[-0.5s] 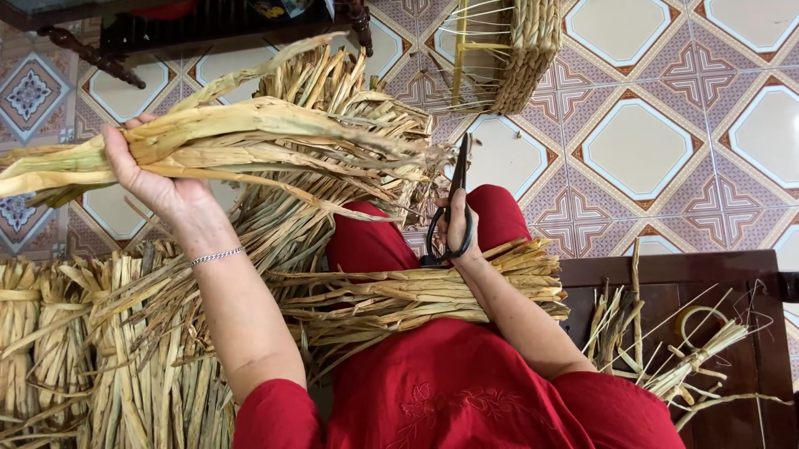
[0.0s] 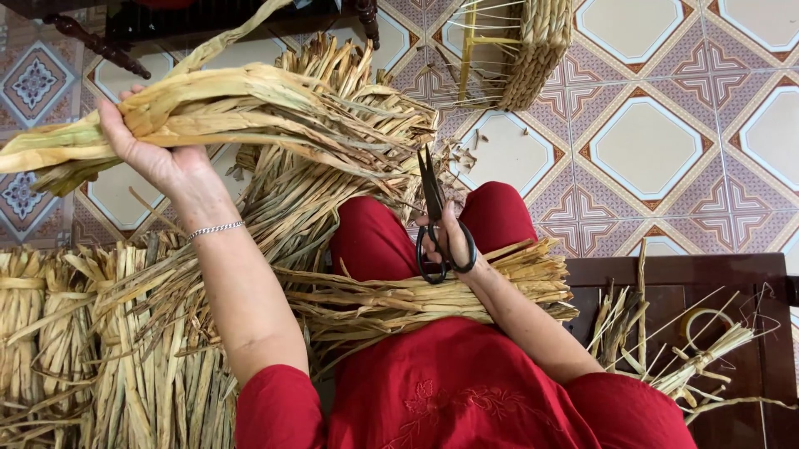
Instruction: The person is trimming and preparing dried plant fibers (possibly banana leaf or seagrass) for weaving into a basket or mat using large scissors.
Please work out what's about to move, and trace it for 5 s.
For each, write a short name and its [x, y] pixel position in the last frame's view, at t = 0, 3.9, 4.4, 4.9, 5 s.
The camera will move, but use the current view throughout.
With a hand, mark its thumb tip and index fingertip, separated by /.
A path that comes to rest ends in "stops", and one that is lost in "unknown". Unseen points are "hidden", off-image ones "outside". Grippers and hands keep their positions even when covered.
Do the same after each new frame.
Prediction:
large black scissors: [438, 220] [420, 209] [432, 209] stops
thick bunch of dried fibers: [206, 112] hidden hidden [221, 25] [196, 34]
right hand: [454, 203]/[419, 224] [440, 194]/[397, 210] [443, 188]/[412, 212] [452, 181]/[413, 204] [448, 182]/[415, 205]

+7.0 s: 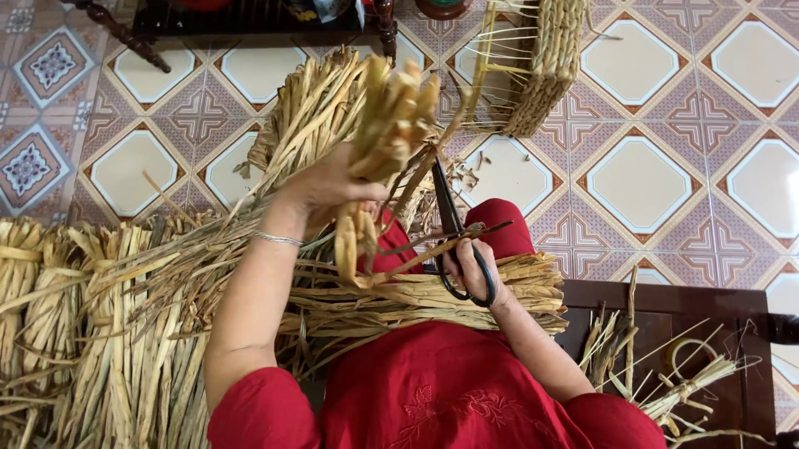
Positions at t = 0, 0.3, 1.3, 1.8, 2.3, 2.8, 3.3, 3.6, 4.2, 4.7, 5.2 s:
large black scissors: [454, 233] [451, 236] [464, 242] [460, 223] [525, 210] [463, 251] [446, 239] [460, 239] [543, 229] [620, 258] [655, 251]
thick bunch of dried fibers: [381, 156] [385, 169] [359, 165] [357, 155] [275, 127] [242, 133] [221, 147] [210, 144] [123, 127] [380, 240] [415, 259]
left hand: [387, 194]/[392, 163] [398, 201]/[401, 163] [384, 183]/[377, 177] [386, 179]/[377, 170] [284, 79]/[279, 81] [196, 78]/[201, 79] [146, 98]/[163, 104] [126, 98]/[148, 107] [240, 104]/[231, 98] [460, 219]/[432, 225] [518, 304]/[500, 239]
right hand: [464, 236]/[436, 232] [465, 240]/[431, 241] [463, 251]/[463, 231] [465, 227]/[447, 233] [546, 209]/[505, 204] [484, 238]/[442, 261] [468, 216]/[424, 242] [479, 217]/[439, 237] [572, 216]/[516, 221] [624, 252]/[594, 248] [657, 258]/[623, 238]

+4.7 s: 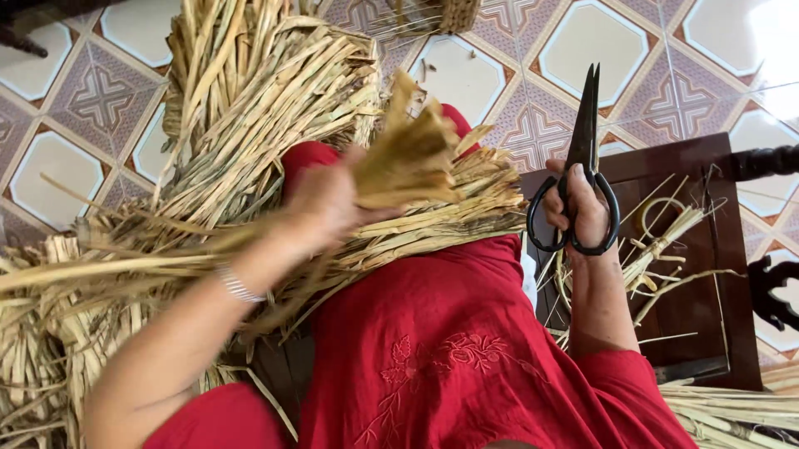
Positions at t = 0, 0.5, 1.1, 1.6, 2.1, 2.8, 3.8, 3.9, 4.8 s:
large black scissors: [578, 172] [609, 164] [433, 115] [430, 132] [411, 120] [405, 112] [434, 121] [433, 120] [411, 132]
thick bunch of dried fibers: [331, 206] [377, 213] [366, 226] [363, 254] [380, 254] stops
small bunch of dried fibers: hidden hidden hidden hidden [222, 51] [226, 32] [383, 155] [381, 153] [381, 143]
left hand: [389, 178]/[366, 187] [483, 242]/[452, 176] [452, 234]/[439, 181] [403, 221]/[396, 214] [231, 74]/[225, 60] [231, 62]/[233, 64] [366, 172]/[365, 156] [363, 168]/[363, 157] [394, 158]/[393, 152]
right hand: [580, 165]/[550, 166] [610, 172]/[573, 155] [434, 84]/[416, 94] [418, 120]/[408, 133] [397, 117]/[390, 123] [395, 115]/[388, 118] [403, 140]/[410, 113] [404, 141]/[412, 114] [382, 159]/[394, 123]

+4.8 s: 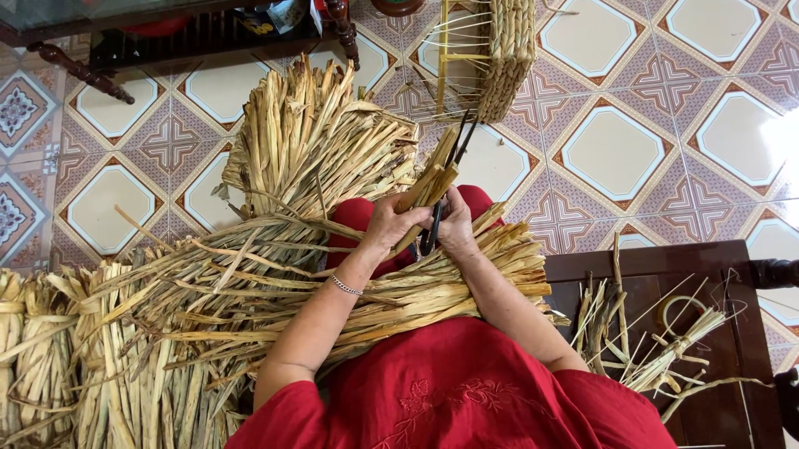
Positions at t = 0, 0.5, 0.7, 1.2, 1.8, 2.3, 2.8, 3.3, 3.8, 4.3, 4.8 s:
large black scissors: [443, 193] [431, 202] [429, 200] [435, 198] [428, 198] [425, 202] [423, 202] [425, 203] [433, 199] [461, 185] [459, 186]
small bunch of dried fibers: [416, 200] [382, 185] [385, 185] [385, 186] [381, 189] [379, 190] [376, 194] [378, 196] [389, 196] [404, 218] [406, 203]
left hand: [427, 214]/[425, 209] [405, 193]/[398, 182] [406, 197]/[400, 185] [402, 197]/[397, 187] [397, 201]/[395, 187] [389, 198]/[388, 197] [383, 200]/[388, 197] [386, 202]/[388, 201] [411, 231]/[397, 182] [399, 234]/[416, 224] [416, 207]/[411, 200]
right hand: [415, 214]/[428, 184] [434, 207]/[423, 192] [429, 210]/[422, 190] [432, 204]/[422, 207] [436, 202]/[420, 192] [434, 214]/[415, 190] [435, 216]/[411, 196] [435, 216]/[415, 193] [432, 205]/[419, 204] [433, 202]/[438, 190] [432, 205]/[439, 189]

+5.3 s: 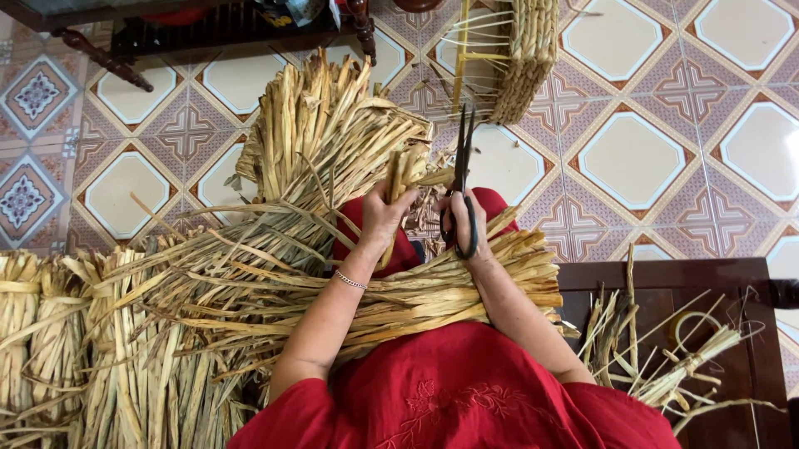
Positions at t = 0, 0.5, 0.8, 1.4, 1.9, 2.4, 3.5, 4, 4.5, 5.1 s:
large black scissors: [459, 187] [434, 200] [433, 199] [465, 191] [473, 190] [473, 179] [477, 175] [468, 177] [477, 177] [477, 181]
small bunch of dried fibers: [402, 187] [393, 184] [391, 185] [355, 161] [346, 127] [383, 150] [408, 198] [423, 186] [417, 187] [415, 183]
left hand: [417, 194]/[409, 192] [410, 185]/[401, 179] [410, 186]/[401, 177] [373, 146]/[364, 140] [359, 143]/[358, 142] [382, 156]/[375, 160] [410, 212]/[410, 201] [441, 197]/[426, 175] [428, 199]/[423, 183] [422, 186]/[424, 185]
right hand: [451, 194]/[444, 197] [435, 205]/[426, 207] [434, 205]/[431, 201] [466, 185]/[444, 197] [483, 179]/[454, 190] [461, 177]/[451, 177] [447, 194]/[455, 180] [440, 201]/[448, 179] [450, 194]/[463, 169] [446, 198]/[460, 173]

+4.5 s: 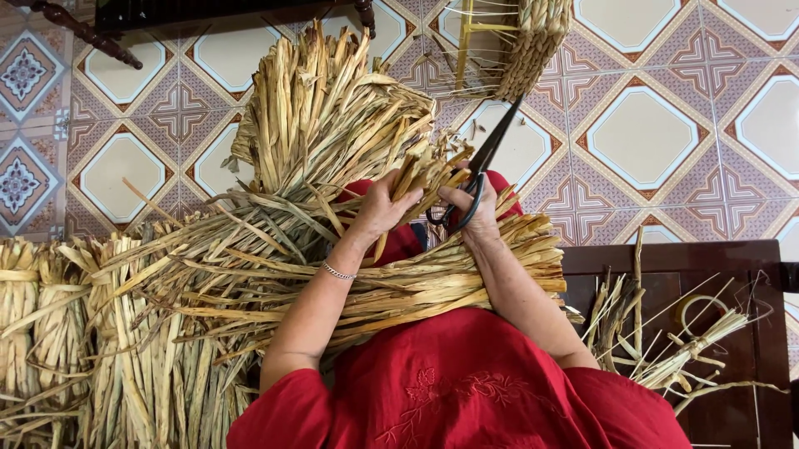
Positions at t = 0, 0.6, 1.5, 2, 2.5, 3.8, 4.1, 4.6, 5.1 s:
large black scissors: [474, 172] [475, 176] [438, 185] [437, 184] [431, 191] [464, 182] [462, 177] [448, 185] [476, 190]
small bunch of dried fibers: [412, 182] [410, 178] [379, 165] [381, 164] [385, 164] [393, 131] [395, 165] [410, 158] [362, 128]
left hand: [423, 195]/[418, 178] [418, 182]/[419, 180] [394, 170]/[385, 156] [397, 170]/[386, 156] [398, 167]/[390, 148] [399, 143]/[393, 147] [409, 179]/[402, 177] [426, 161]/[423, 169] [386, 126]/[378, 131]
right hand: [446, 190]/[459, 163] [442, 194]/[456, 167] [443, 190]/[428, 179] [436, 193]/[430, 182] [426, 201]/[431, 185] [472, 177]/[451, 186] [465, 178]/[452, 174] [440, 192]/[450, 179] [488, 174]/[458, 187]

